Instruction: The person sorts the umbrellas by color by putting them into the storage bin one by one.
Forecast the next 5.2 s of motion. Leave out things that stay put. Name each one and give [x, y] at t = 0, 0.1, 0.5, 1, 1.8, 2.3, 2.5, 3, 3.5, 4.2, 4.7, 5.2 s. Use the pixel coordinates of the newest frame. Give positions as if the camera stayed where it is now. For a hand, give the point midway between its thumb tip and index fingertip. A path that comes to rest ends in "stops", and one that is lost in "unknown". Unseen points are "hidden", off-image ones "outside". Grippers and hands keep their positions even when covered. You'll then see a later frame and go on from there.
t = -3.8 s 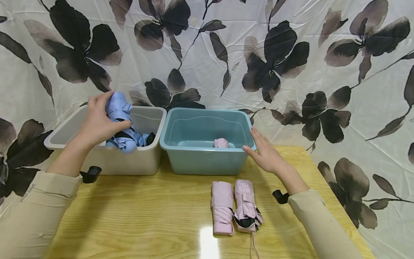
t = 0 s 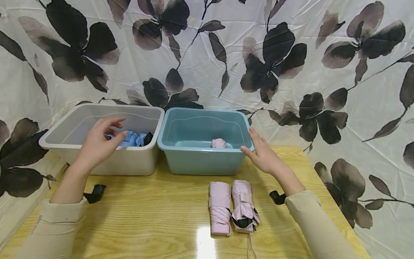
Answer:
pink folded umbrella: [220, 208] [220, 208] [220, 208] [220, 208] [220, 208] [222, 208] [222, 208] [222, 208] [220, 204] [219, 185] [211, 149] [213, 123]
left hand: [121, 126] [126, 129] [151, 139] [192, 159] [214, 183] [217, 194] [219, 196] [221, 195] [220, 191] [217, 170] [205, 135] [203, 111]

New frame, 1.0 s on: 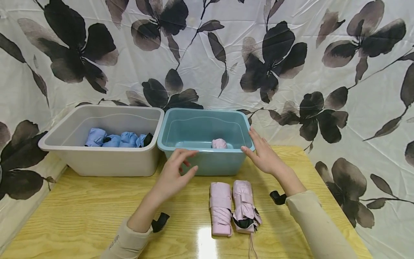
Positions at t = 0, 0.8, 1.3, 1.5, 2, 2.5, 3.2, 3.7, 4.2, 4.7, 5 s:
pink folded umbrella: [221, 208] [221, 208] [222, 208] [222, 208] [223, 208] [220, 205] [220, 186] [210, 151] [213, 125] [214, 131] [214, 136]
left hand: [192, 159] [214, 183] [218, 195] [220, 196] [221, 195] [220, 191] [217, 171] [204, 136] [203, 111] [203, 120] [205, 128]

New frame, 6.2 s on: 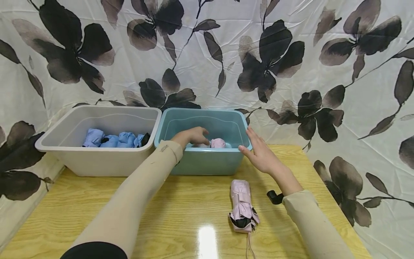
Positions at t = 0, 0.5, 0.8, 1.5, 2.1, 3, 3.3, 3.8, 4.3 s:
pink and black folded umbrella with strap: [242, 206] [242, 206] [242, 206] [242, 206] [243, 207] [241, 211] [236, 210] [227, 186] [213, 127]
left hand: [203, 138] [215, 128] [220, 134] [235, 183] [239, 193] [238, 195] [235, 193] [223, 168] [207, 114]

